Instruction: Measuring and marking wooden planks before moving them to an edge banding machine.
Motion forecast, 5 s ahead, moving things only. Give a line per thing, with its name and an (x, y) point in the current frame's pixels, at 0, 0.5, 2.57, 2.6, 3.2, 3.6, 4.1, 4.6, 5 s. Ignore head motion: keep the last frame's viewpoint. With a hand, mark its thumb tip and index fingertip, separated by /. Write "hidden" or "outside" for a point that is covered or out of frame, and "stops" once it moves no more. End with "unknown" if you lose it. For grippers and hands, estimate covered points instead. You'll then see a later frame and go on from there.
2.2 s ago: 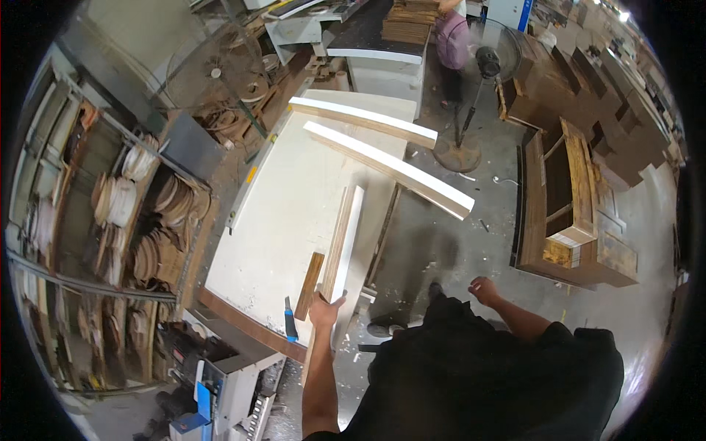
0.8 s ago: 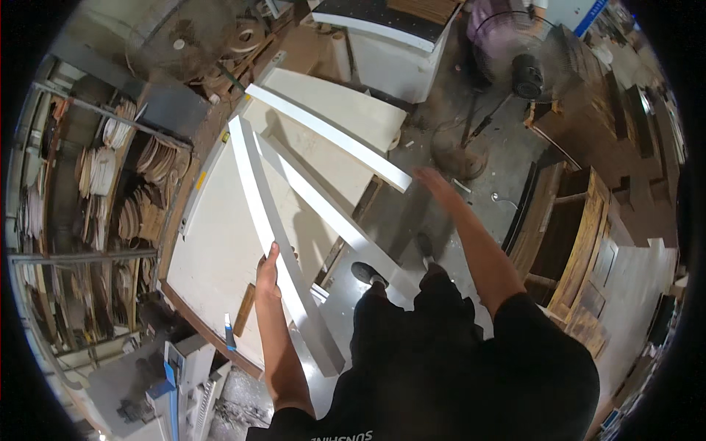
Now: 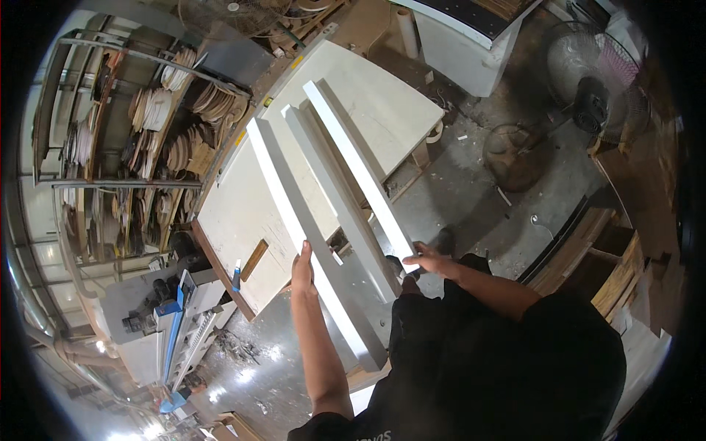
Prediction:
long white-faced wooden plank: (316, 247) (348, 217) (351, 198) (351, 196) (355, 188) (355, 191) (349, 192) (354, 192) (358, 190)
long white-faced wooden plank: (362, 174) (350, 180) (360, 188) (360, 188) (365, 183) (364, 185) (367, 184) stops
long white-faced wooden plank: (342, 203) hidden hidden hidden hidden hidden (356, 190) hidden hidden
left hand: (305, 242)/(318, 242) (347, 187)/(347, 198) (357, 212)/(364, 217) (358, 211)/(365, 215) (351, 212)/(371, 207) (371, 200)/(348, 198) (360, 203)/(334, 194) (356, 222)/(365, 217) (353, 230)/(370, 224)
right hand: (403, 261)/(405, 249) (398, 239)/(406, 228) (382, 229)/(381, 220) (381, 230)/(381, 220) (383, 228)/(395, 214) (394, 213)/(392, 210) (388, 214)/(392, 210) (401, 223)/(388, 239) (394, 234)/(378, 246)

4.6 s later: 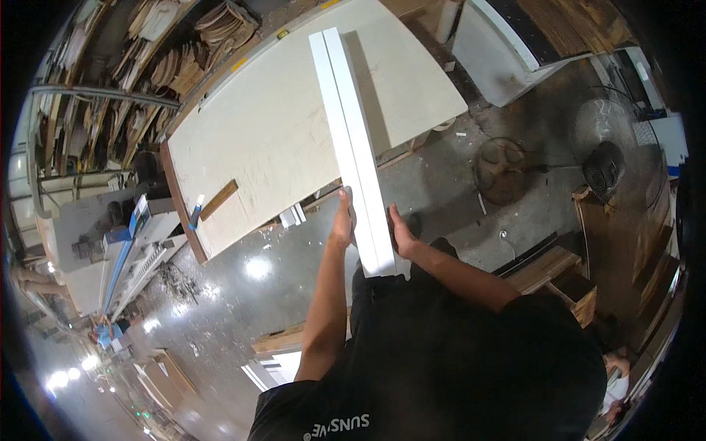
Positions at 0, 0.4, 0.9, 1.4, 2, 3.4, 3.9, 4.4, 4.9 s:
long white-faced wooden plank: (347, 154) (353, 153) (362, 150) (362, 149) (369, 150) (308, 258) (248, 302) (206, 337) (184, 347)
long white-faced wooden plank: (364, 152) (369, 150) (379, 148) (377, 149) (383, 149) (293, 259) (239, 304) (203, 339) (182, 347)
left hand: (346, 188)/(354, 184) (339, 195)/(356, 192) (325, 278)/(341, 262) (336, 293)/(348, 271) (336, 282)/(346, 266) (289, 354)/(294, 340) (253, 385)/(254, 373) (230, 397)/(231, 387) (195, 393)/(197, 387)
right hand: (389, 202)/(369, 213) (378, 211)/(357, 217) (412, 87)/(417, 85) (335, 20)/(349, 40) (340, 37)/(350, 51) (240, 120)/(252, 132) (186, 210)/(195, 220) (142, 282)/(150, 284) (133, 295)/(139, 298)

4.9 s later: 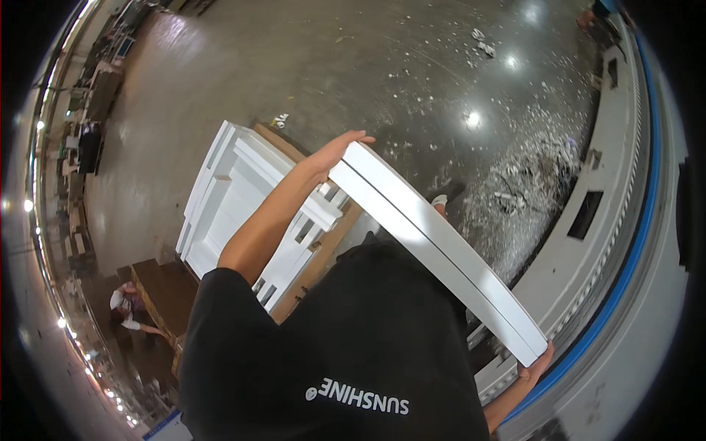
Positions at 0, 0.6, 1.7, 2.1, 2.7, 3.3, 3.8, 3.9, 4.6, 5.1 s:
long white-faced wooden plank: (437, 257) (520, 123) (578, 28) (584, 16) (604, 17) (612, 15) (608, 13) (607, 13) (602, 9) (600, 8)
long white-faced wooden plank: (449, 243) (520, 109) (582, 26) (587, 15) (608, 20) (617, 19) (614, 18) (612, 17) (607, 14) (605, 14)
left hand: (361, 132)/(374, 142) (413, 26)/(421, 41) outside outside unknown
right hand: (552, 339)/(541, 331) (625, 152)/(618, 154) (636, 89)/(630, 85) (636, 68)/(631, 64) (642, 65)/(638, 62) unknown

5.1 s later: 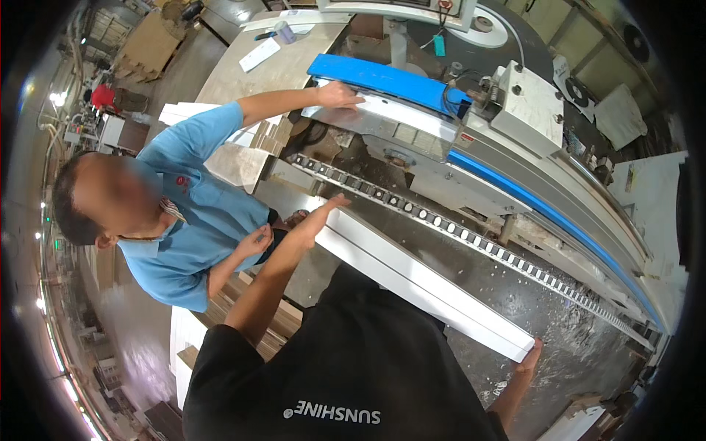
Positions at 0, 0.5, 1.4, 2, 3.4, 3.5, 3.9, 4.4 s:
long white-faced wooden plank: (421, 291) (372, 269) (281, 197) (247, 179) hidden hidden hidden hidden
long white-faced wooden plank: (431, 276) (380, 254) (288, 185) (252, 168) hidden hidden hidden hidden
left hand: (340, 196)/(352, 204) (283, 182)/(298, 190) (216, 137)/(227, 146) (167, 161)/(180, 158) (415, 236)/(422, 232) (464, 255)/(468, 251) (535, 332)/(535, 329) (566, 367)/(566, 363)
right hand: (537, 338)/(525, 332) (504, 315)/(488, 309) (406, 233)/(388, 231) (354, 195)/(341, 195) outside outside unknown

